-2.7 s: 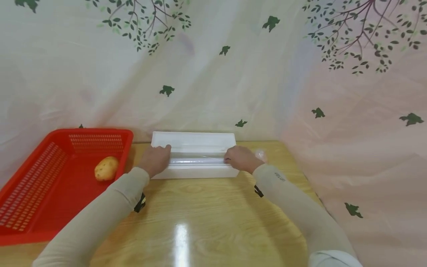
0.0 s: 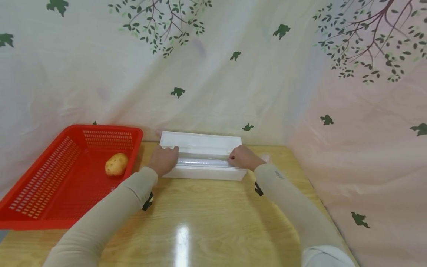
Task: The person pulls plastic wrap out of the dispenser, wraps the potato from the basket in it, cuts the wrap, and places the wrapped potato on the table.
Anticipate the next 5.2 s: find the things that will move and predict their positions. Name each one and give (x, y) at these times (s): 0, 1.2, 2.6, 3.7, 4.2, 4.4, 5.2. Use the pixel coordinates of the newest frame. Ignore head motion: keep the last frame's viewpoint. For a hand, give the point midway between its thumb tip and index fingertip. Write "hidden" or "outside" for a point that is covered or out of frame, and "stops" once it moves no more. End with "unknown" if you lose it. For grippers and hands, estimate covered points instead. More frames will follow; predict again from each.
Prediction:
right hand: (235, 160) (221, 156) (227, 162) (227, 158) (233, 161) stops

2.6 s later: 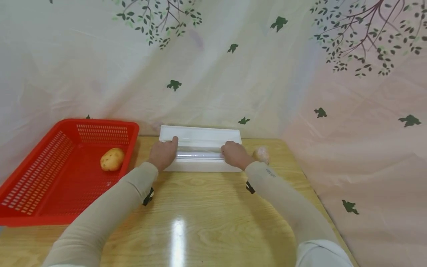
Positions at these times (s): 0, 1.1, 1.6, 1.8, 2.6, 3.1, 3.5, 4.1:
right hand: (224, 156) (223, 151) (230, 154) (229, 154) (227, 154) (228, 154) (230, 149) (231, 153)

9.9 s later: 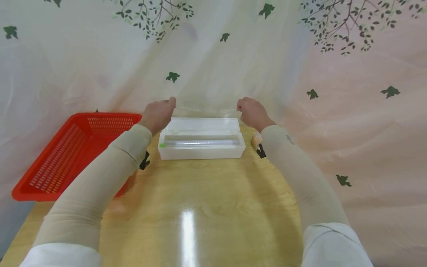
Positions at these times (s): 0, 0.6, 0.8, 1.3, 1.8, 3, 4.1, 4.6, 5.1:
clear plastic wrap: (204, 125) (204, 125) (205, 125) (205, 124) (205, 122) (205, 118) (206, 114) (206, 112) (207, 109)
left hand: (173, 110) (173, 108) (173, 108) (174, 107) (174, 104) (172, 96) (171, 86) (169, 82) (168, 77)
right hand: (244, 111) (243, 110) (244, 110) (244, 110) (246, 106) (247, 99) (248, 93) (250, 89) (251, 85)

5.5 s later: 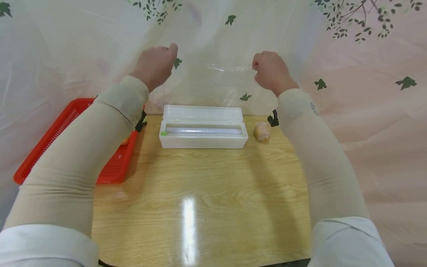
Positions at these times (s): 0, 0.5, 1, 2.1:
clear plastic wrap: (210, 96) (212, 95) (212, 92) (211, 85)
left hand: (169, 59) (171, 55) (171, 51) (171, 38)
right hand: (258, 69) (262, 66) (262, 62) (266, 51)

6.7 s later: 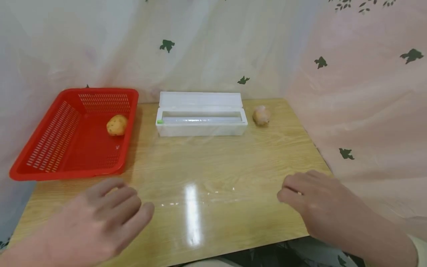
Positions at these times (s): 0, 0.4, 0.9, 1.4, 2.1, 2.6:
clear plastic wrap: (207, 159) (204, 182) stops
left hand: (144, 224) (165, 261) (174, 266) unknown
right hand: (296, 199) (264, 237) (254, 249) (252, 224) (242, 125) (240, 121)

